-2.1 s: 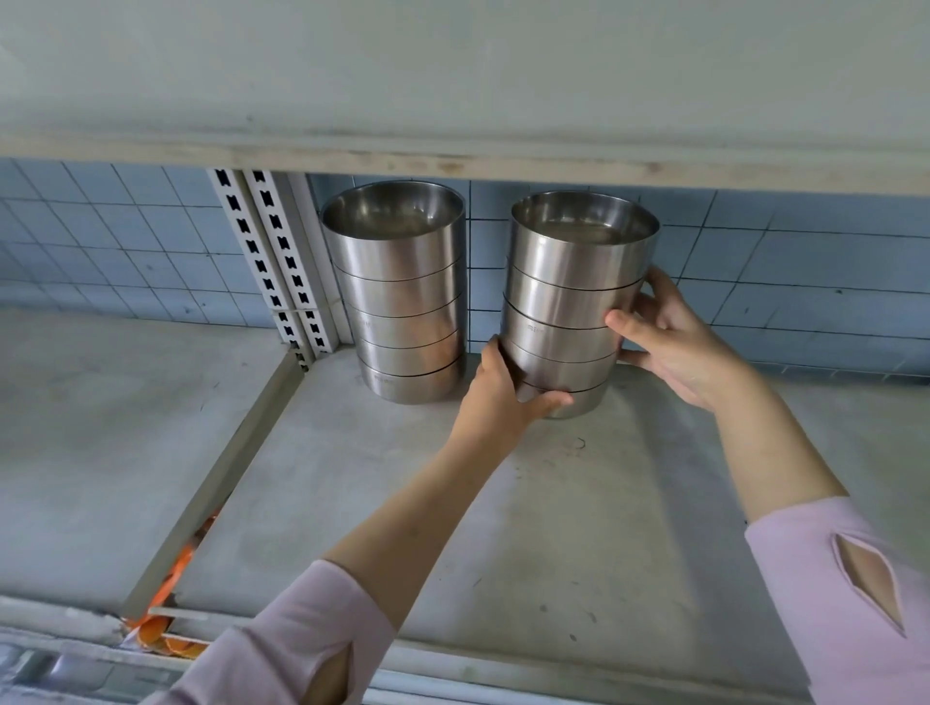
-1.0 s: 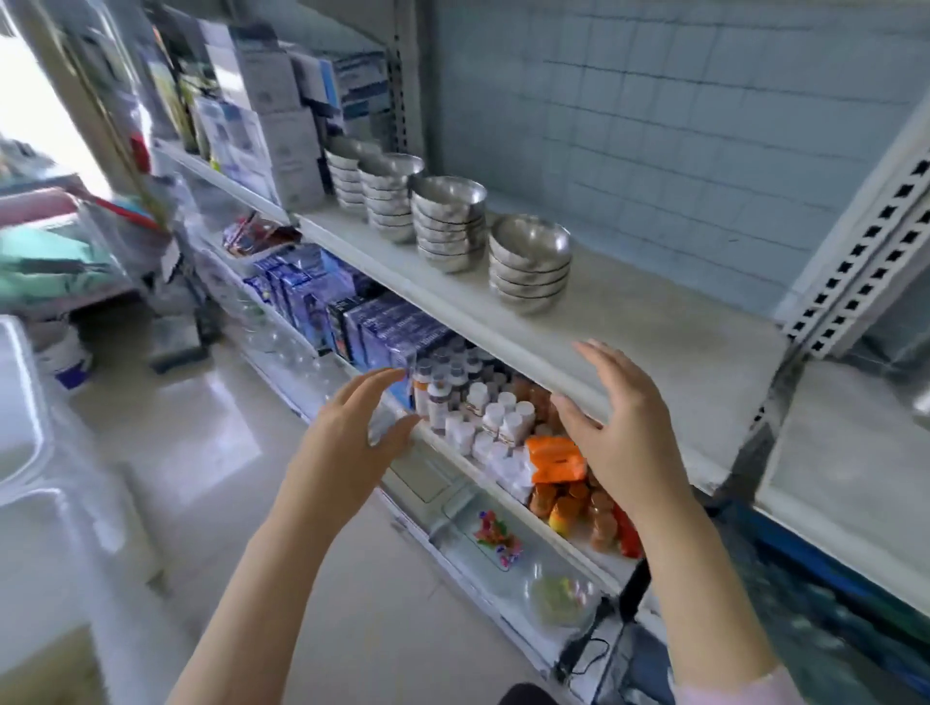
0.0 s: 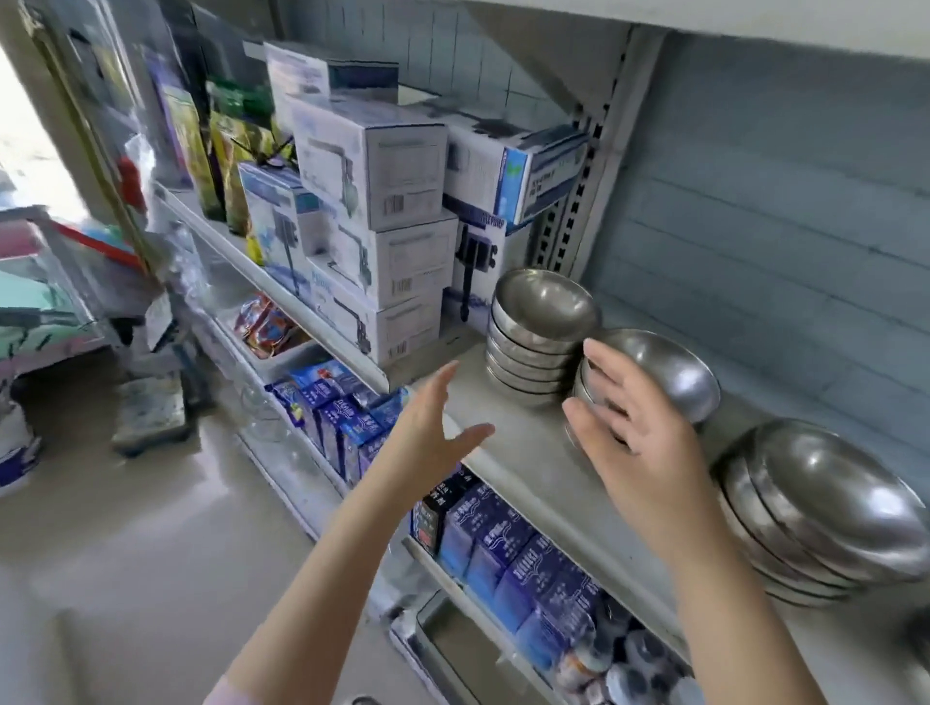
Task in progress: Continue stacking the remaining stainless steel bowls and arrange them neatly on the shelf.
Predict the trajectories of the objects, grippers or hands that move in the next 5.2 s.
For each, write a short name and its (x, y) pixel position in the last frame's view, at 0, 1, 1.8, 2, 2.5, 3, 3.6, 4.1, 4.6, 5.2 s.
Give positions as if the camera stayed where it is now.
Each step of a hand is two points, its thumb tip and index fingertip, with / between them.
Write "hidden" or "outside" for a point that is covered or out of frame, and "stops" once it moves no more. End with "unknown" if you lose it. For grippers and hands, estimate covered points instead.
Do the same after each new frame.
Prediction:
stack of five small steel bowls: (538, 337) (488, 344) (798, 627) outside hidden hidden hidden hidden hidden hidden
left hand: (491, 431)/(453, 364) (443, 401)/(469, 329) outside/(699, 504) outside unknown
right hand: (566, 404)/(582, 337) (478, 362)/(531, 334) outside unknown

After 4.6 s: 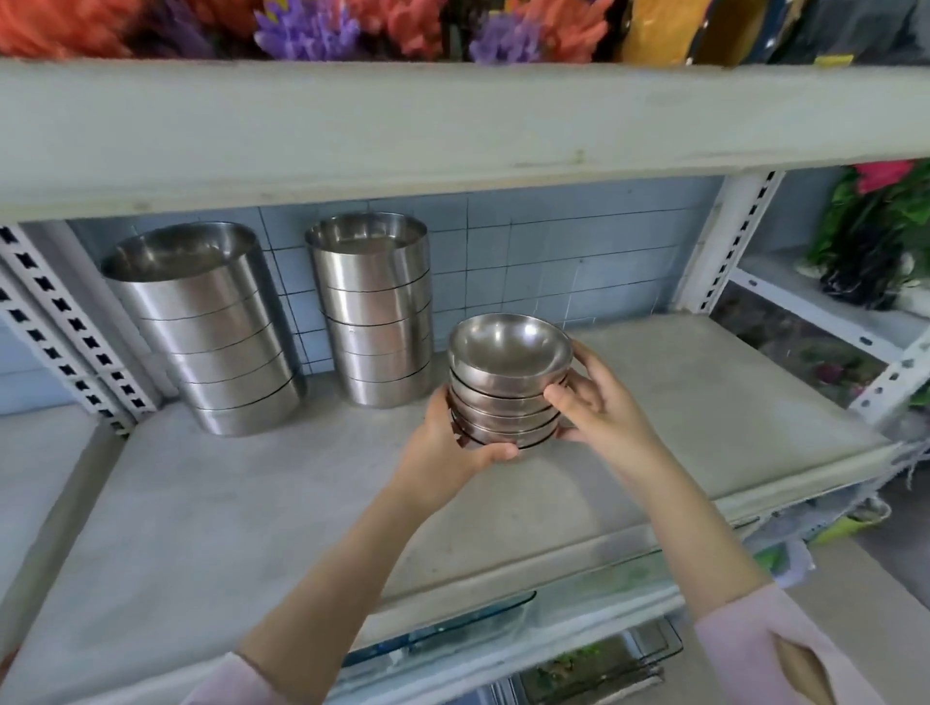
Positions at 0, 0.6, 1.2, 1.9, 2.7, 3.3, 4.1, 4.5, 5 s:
stack of five small steel bowls: (507, 381) (533, 324) (521, 312) stops
left hand: (519, 452)/(473, 388) (544, 383)/(503, 344) (543, 364)/(484, 338) (358, 629)/(318, 588) unknown
right hand: (544, 387)/(557, 338) (567, 337)/(551, 304) (547, 340)/(538, 309) (510, 477)/(492, 441) unknown

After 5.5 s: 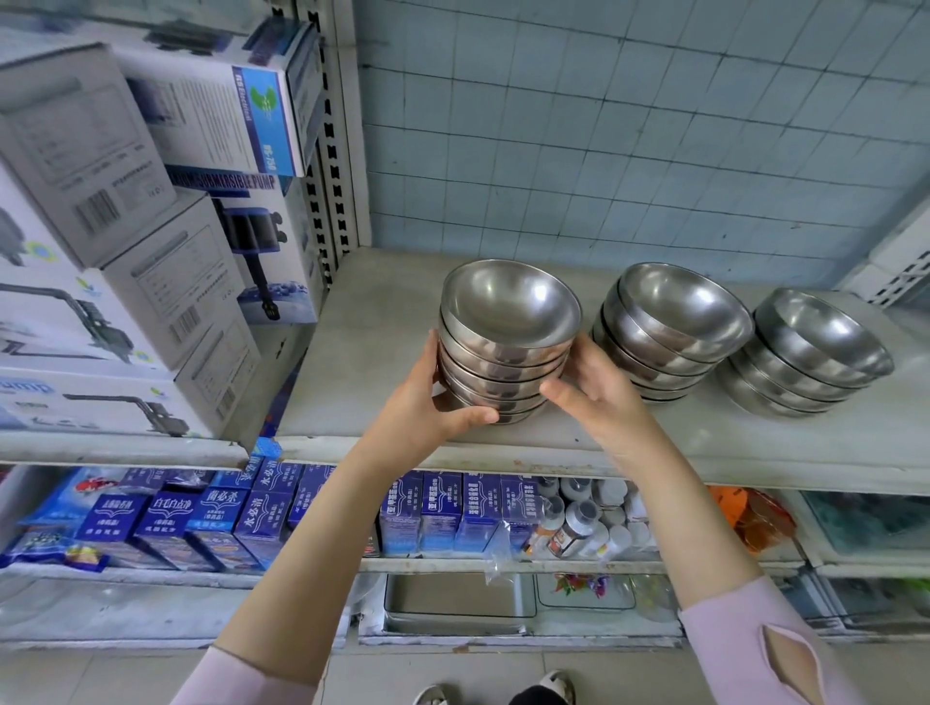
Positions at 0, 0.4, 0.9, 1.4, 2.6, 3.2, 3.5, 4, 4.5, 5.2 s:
stack of five small steel bowls: (506, 340) (514, 339) (861, 382) outside outside outside outside outside outside outside
left hand: (503, 413)/(455, 327) (506, 425)/(474, 350) (838, 518)/(738, 360) outside outside outside outside outside outside outside
right hand: (528, 383)/(544, 325) (569, 343)/(576, 295) outside outside outside outside outside outside outside outside

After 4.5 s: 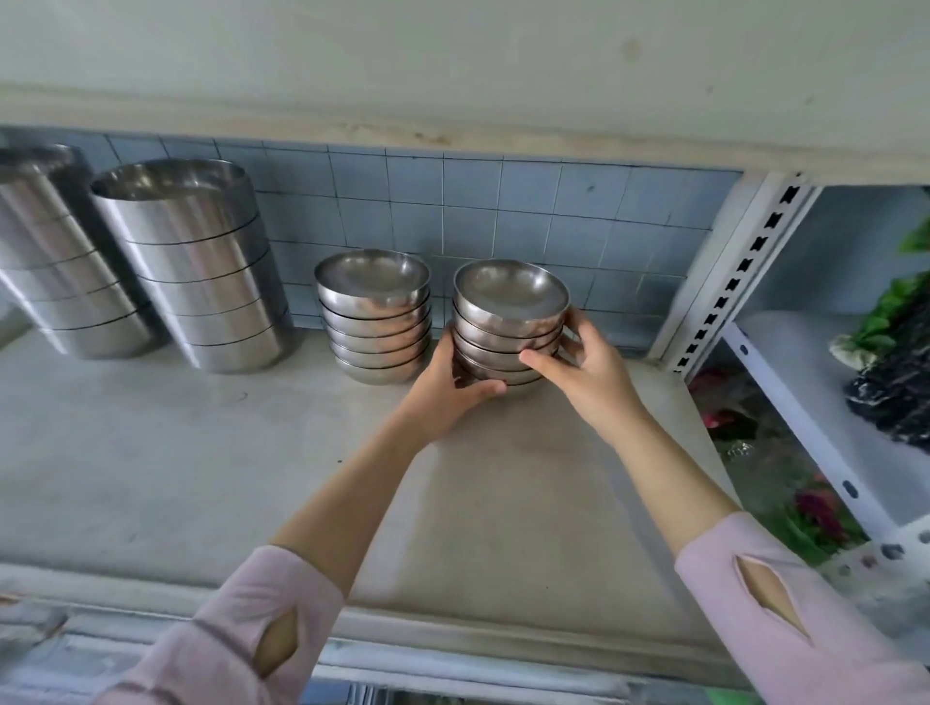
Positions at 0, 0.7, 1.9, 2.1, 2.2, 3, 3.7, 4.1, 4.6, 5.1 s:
left hand: (503, 389)/(472, 338) (509, 382)/(469, 326) outside outside outside outside outside outside outside outside
right hand: (524, 360)/(547, 314) (523, 342)/(536, 302) outside outside outside outside outside outside outside outside

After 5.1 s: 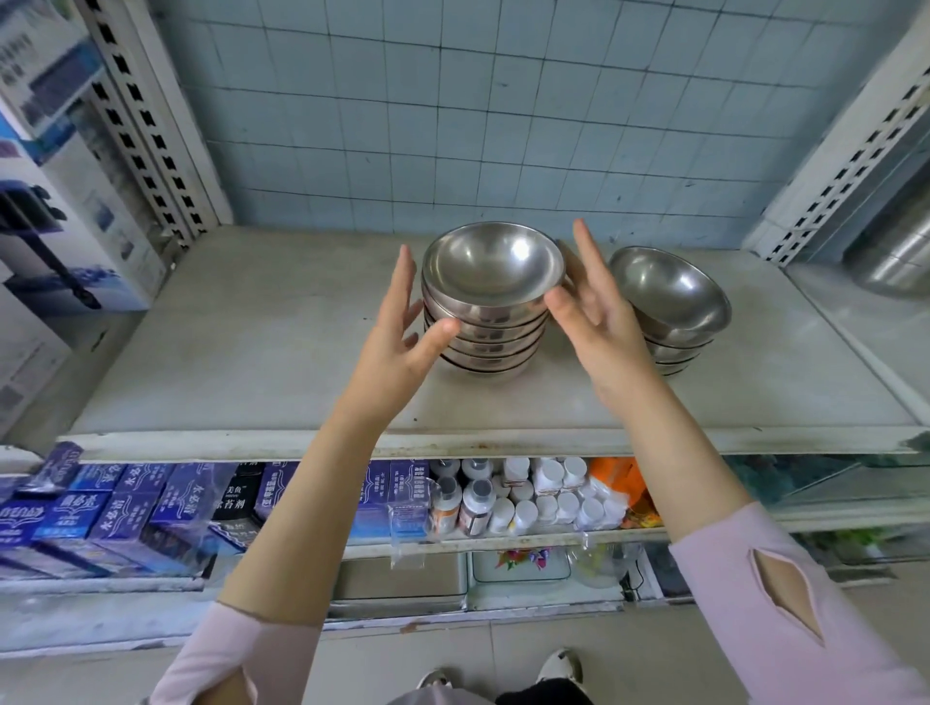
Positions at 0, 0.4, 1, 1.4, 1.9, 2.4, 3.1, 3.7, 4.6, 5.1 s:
stack of five small steel bowls: (490, 297) (486, 295) (489, 298) (490, 301) (579, 307) outside outside outside outside outside
left hand: (461, 318)/(407, 250) (463, 312)/(433, 264) (455, 311)/(417, 258) (479, 375)/(447, 298) (554, 412)/(500, 290) outside outside outside outside outside
right hand: (536, 287)/(568, 228) (527, 290)/(543, 242) (534, 289)/(555, 239) (531, 311)/(532, 273) (668, 333)/(672, 258) outside outside outside outside outside

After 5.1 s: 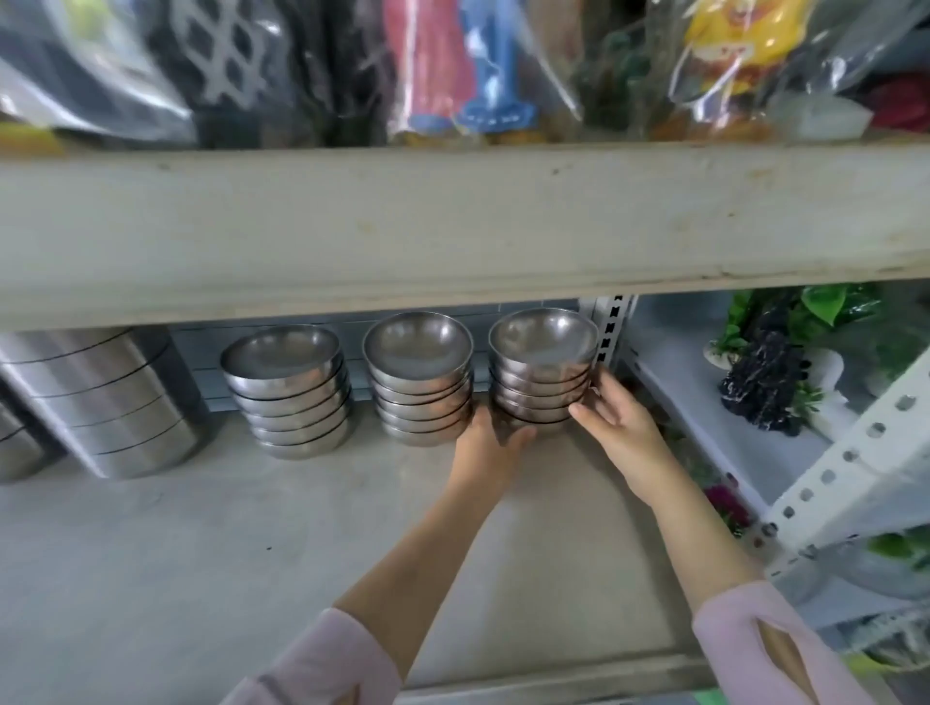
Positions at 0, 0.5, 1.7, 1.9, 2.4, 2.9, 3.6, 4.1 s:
stack of four small steel bowls: outside outside outside outside outside outside outside (116, 654)
left hand: (532, 429)/(496, 408) outside outside outside outside outside unknown
right hand: (566, 406)/(588, 362) outside/(252, 634) outside outside outside outside unknown

